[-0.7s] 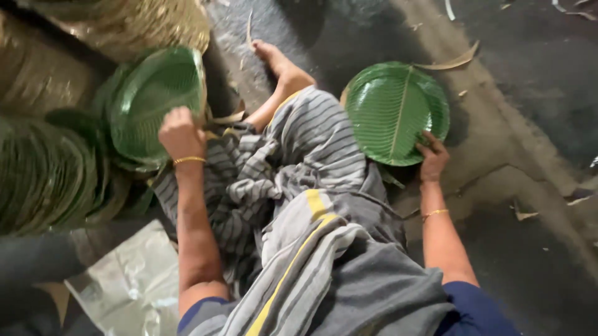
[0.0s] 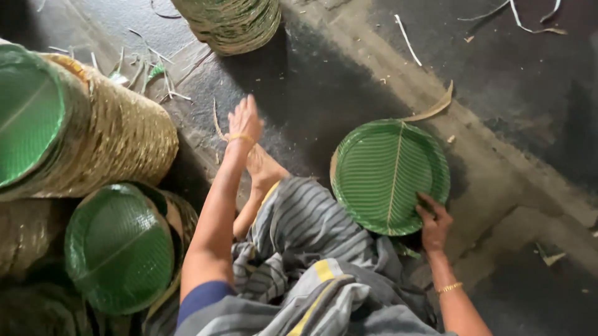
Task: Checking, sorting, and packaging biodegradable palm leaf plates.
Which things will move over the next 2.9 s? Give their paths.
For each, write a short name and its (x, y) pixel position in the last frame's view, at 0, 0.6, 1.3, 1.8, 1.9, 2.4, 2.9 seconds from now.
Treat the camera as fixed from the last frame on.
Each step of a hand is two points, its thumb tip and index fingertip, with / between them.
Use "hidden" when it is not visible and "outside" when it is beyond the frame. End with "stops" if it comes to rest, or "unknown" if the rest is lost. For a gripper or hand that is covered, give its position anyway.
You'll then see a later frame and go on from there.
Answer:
green leaf-pattern plate: hidden hidden (222, 18) (222, 18) (222, 18) (217, 31) (131, 33)
left hand: (259, 122)/(248, 95) (260, 85)/(245, 50) (251, 134)/(249, 103) (286, 96)/(260, 91) (288, 85)/(266, 66) (275, 82)/(266, 73) (87, 6)/outside
right hand: (419, 208)/(422, 195) (418, 220)/(422, 208) (415, 218)/(417, 205) (412, 218)/(417, 203) (413, 218)/(418, 204) (412, 220)/(415, 206) (408, 220)/(410, 205)

